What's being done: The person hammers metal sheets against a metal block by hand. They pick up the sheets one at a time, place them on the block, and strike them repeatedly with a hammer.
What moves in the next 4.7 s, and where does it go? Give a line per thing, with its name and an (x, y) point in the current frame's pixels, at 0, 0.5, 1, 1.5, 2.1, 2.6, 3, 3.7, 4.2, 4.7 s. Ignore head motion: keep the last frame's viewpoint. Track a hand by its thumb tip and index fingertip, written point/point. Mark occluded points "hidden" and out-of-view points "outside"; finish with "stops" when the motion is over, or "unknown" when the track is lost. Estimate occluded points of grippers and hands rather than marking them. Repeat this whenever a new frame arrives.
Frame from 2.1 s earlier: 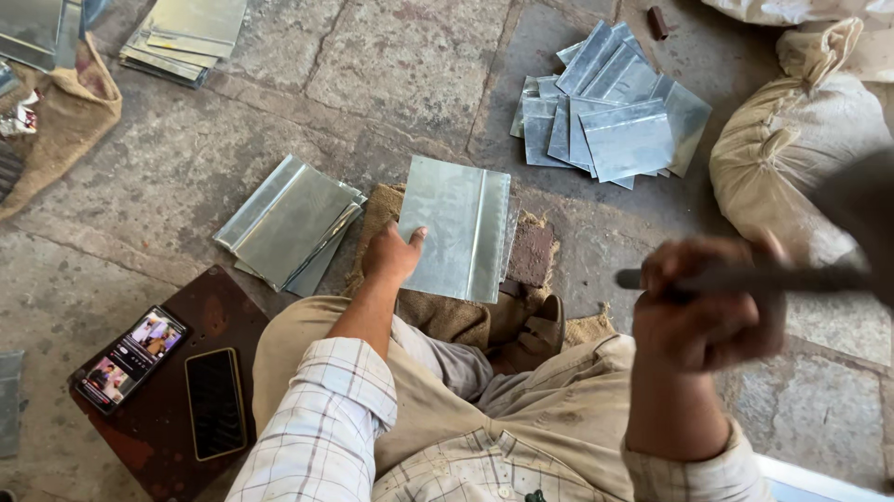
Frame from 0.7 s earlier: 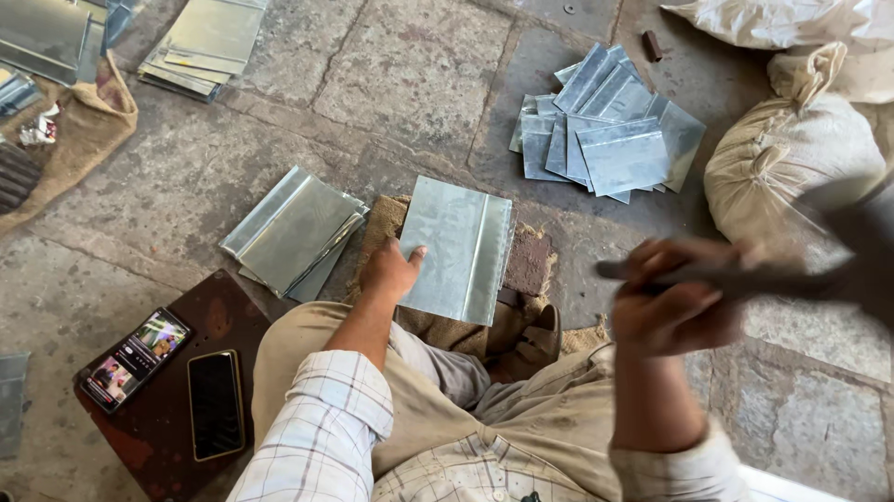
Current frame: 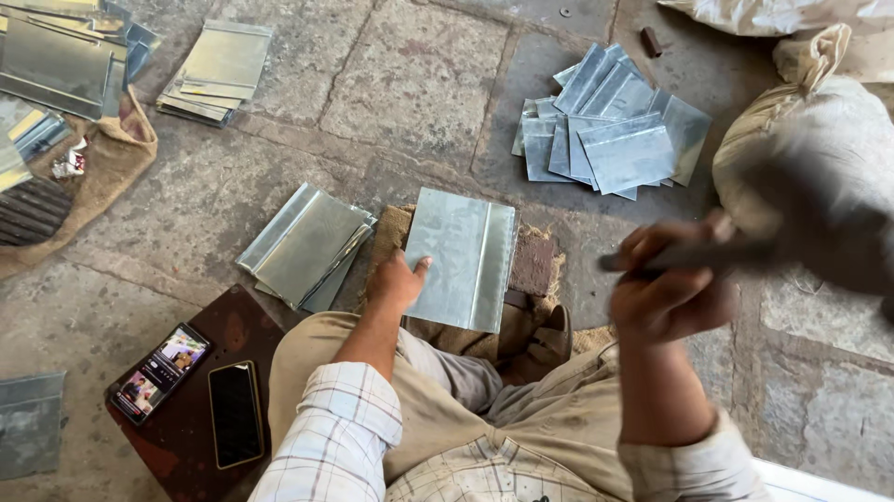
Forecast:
ball-peen hammer: (761, 254) (624, 167) (513, 253) (581, 251) (641, 237) (664, 140) (510, 255) (516, 246) (583, 227) (546, 205)
left hand: (429, 260)/(402, 260) (426, 263)/(399, 264) (427, 262)/(394, 244) (426, 262)/(395, 244) stops
right hand: (682, 291)/(670, 251) (614, 210)/(609, 201) (528, 274)/(532, 263) (558, 271)/(551, 256) (606, 268)/(594, 247) (642, 196)/(627, 197) (516, 264)/(521, 256) (520, 263)/(526, 248) (564, 240)/(573, 229) (539, 228)/(549, 208)

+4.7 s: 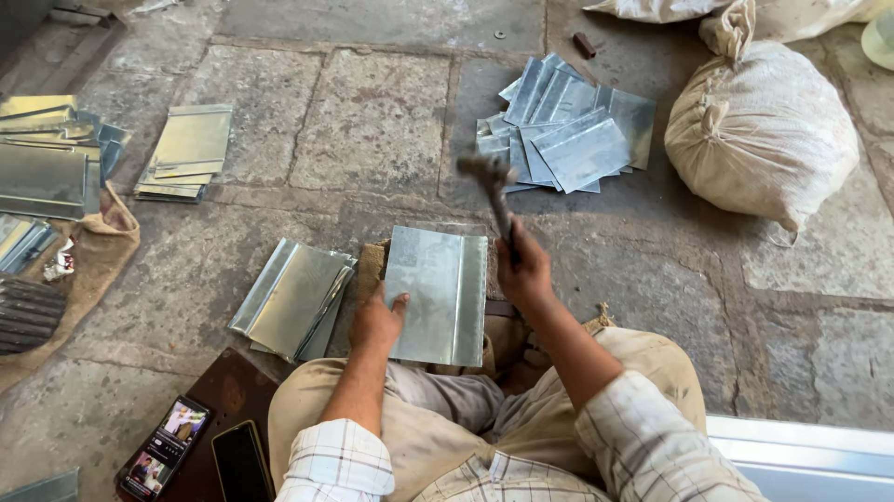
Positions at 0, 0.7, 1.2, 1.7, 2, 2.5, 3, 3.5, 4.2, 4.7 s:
ball-peen hammer: (501, 216) (531, 314) (528, 312) (537, 297) (698, 229) (526, 255) (486, 315) (716, 305) (717, 315) (664, 175)
ridged galvanized metal sheet: (434, 296) (424, 247) (427, 277) (424, 257) (418, 249) (418, 246) (418, 247) (425, 251) (428, 254) (431, 258)
left hand: (406, 298)/(380, 283) (382, 263)/(387, 264) (369, 278)/(355, 275) (396, 267)/(385, 282) (401, 264)/(380, 287) (401, 263)/(381, 284) (400, 264)/(385, 288) (405, 266)/(385, 288) stops
right hand: (500, 239)/(505, 218) (518, 317)/(520, 320) (521, 310)/(521, 309) (531, 310)/(535, 301) (692, 273)/(664, 233) (528, 282)/(530, 275) (505, 324)/(506, 310) (639, 301)/(656, 263) (619, 312)/(615, 282) (654, 237)/(633, 236)

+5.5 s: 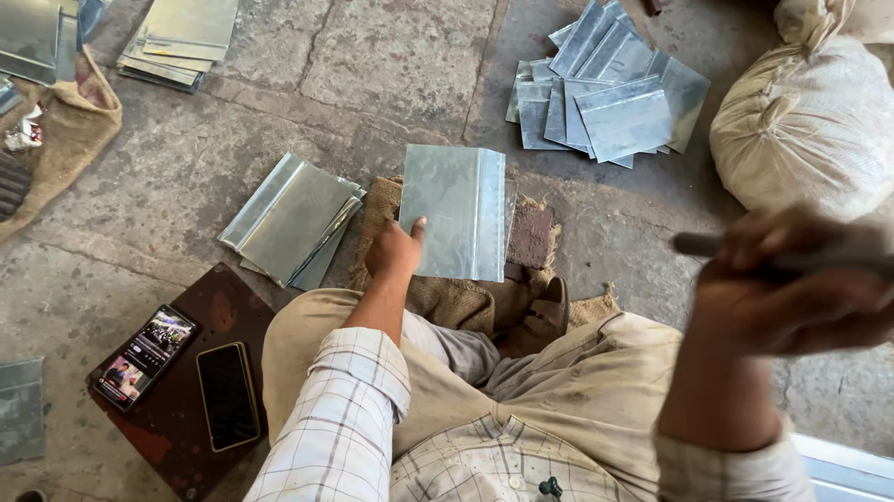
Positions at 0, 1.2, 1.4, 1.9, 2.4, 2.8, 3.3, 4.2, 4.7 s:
ball-peen hammer: (845, 261) (724, 142) (852, 281) (692, 132) (532, 229) (831, 254) (738, 137) (800, 255) (716, 115)
ridged galvanized metal sheet: (453, 212) (451, 226) (451, 226) (451, 228) (452, 230) (452, 237) stops
left hand: (423, 220)/(398, 232) (423, 229)/(396, 241) (426, 227)/(388, 224) (431, 234)/(388, 214) (431, 236)/(392, 211) (430, 246)/(392, 216) stops
right hand: (746, 271)/(760, 249) (681, 214)/(688, 195) (740, 290)/(770, 253) (667, 205)/(665, 189) (531, 256)/(535, 255) (713, 254)/(729, 225) (691, 209)/(696, 185) (657, 237)/(672, 220) (655, 190)/(652, 179)

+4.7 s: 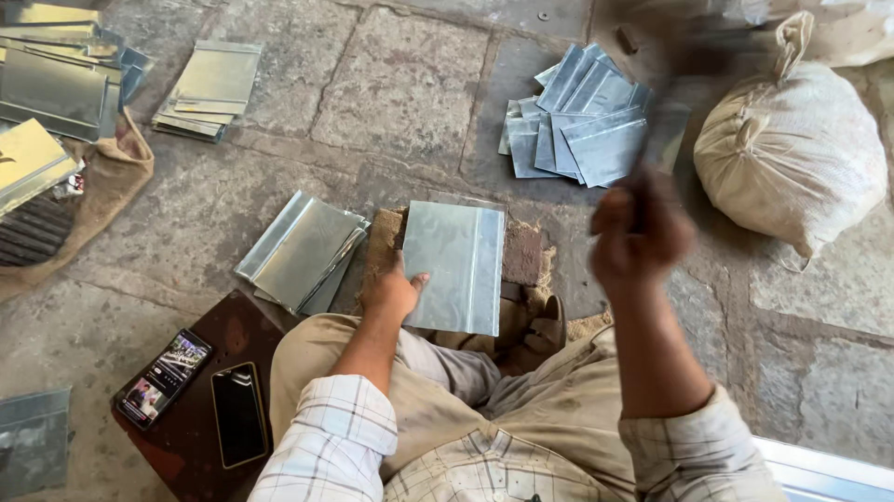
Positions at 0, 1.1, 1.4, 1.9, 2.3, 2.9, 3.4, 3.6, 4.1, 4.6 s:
ball-peen hammer: (659, 132) (518, 226) (512, 227) (527, 251) (549, 285) (543, 274) (511, 286) (525, 288) (515, 300) (514, 282)
ridged galvanized metal sheet: (453, 268) (451, 266) (450, 266) (445, 256) (448, 254) (410, 242) (409, 232) (408, 226) (409, 227) (426, 238)
left hand: (427, 274)/(396, 247) (424, 273)/(396, 249) (421, 274)/(389, 250) (416, 257)/(387, 255) (406, 247)/(405, 259) (385, 252)/(372, 263) (389, 241)/(364, 250) (388, 235)/(358, 245) (390, 233)/(363, 242) (400, 243)/(379, 251)
right hand: (615, 201)/(613, 192) (523, 258)/(532, 243) (517, 248)/(522, 236) (530, 283)/(534, 264) (538, 307)/(538, 310) (543, 312)/(552, 291) (531, 326)/(534, 296) (533, 325)/(541, 294) (533, 336)/(534, 303) (534, 322)/(539, 293)

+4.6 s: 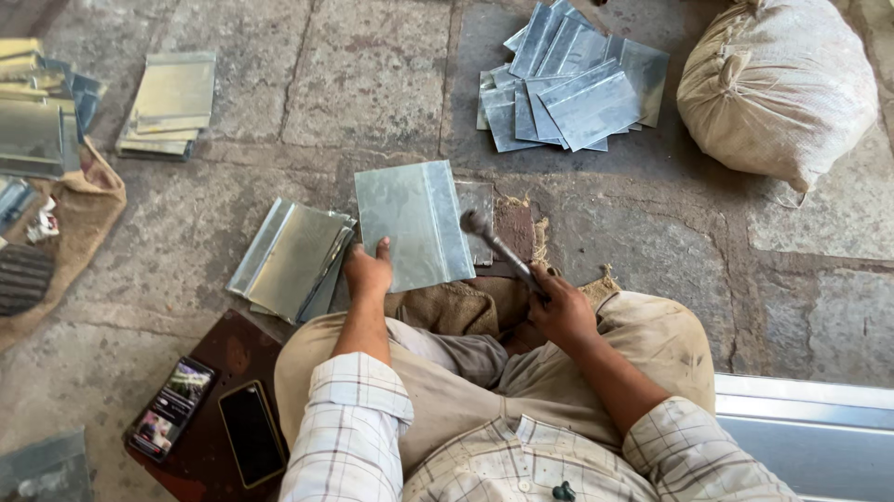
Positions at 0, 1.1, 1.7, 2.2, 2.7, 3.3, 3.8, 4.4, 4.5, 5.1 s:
ball-peen hammer: (508, 258) (508, 251) (526, 232) (522, 227) (513, 225) (515, 228) (526, 257) (523, 254) (525, 263) (545, 273)
ridged galvanized metal sheet: (413, 226) (417, 237) (417, 244) (409, 247) (404, 248) (397, 251) (492, 116) (615, 95) stops
left hand: (388, 235)/(368, 246) (394, 243)/(374, 252) (396, 247)/(376, 256) (394, 250)/(371, 257) (393, 252)/(370, 259) (386, 251)/(375, 261) (478, 176)/(467, 182) (352, 240)/(342, 253) (317, 252)/(299, 272) (325, 254)/(322, 239)
right hand: (534, 296)/(535, 266) (524, 285)/(527, 257) (531, 267)/(538, 242) (528, 260)/(535, 231) (525, 258)/(528, 226) (520, 260)/(523, 241) (526, 286)/(528, 272) (512, 292)/(528, 289) (514, 295)/(530, 290) (537, 312)/(553, 313)

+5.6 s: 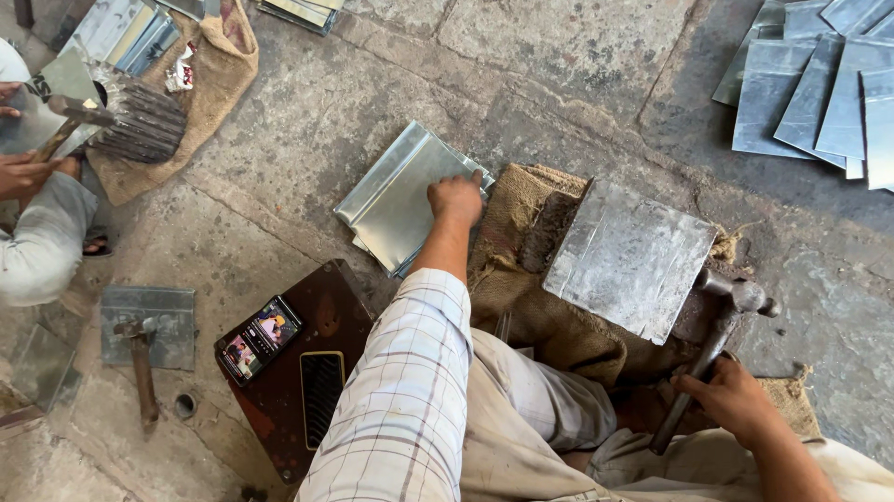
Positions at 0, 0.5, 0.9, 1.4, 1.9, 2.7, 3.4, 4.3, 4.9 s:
ball-peen hammer: (712, 346) (705, 348) (703, 334) (701, 310) (717, 327) (718, 350) (718, 350) (718, 350) (725, 343)
ridged galvanized metal sheet: (405, 195) (405, 200) (404, 125) (613, 237) (605, 246) (597, 240) (597, 240) (597, 230) (606, 212)
left hand: (471, 190)/(478, 168) (476, 186)/(477, 187) (420, 115)/(418, 115) (495, 260)/(519, 256) (553, 313)/(552, 298) (763, 477)/(760, 463) (753, 462)/(741, 452) (546, 230)/(524, 228) (550, 215)/(547, 223)
right hand: (680, 381)/(698, 387) (670, 383)/(687, 393) (664, 367)/(679, 372) (662, 337)/(678, 322) (681, 338)/(705, 325) (709, 362)/(705, 356) (713, 358)/(713, 339) (712, 338)/(767, 318) (711, 336)/(737, 330)

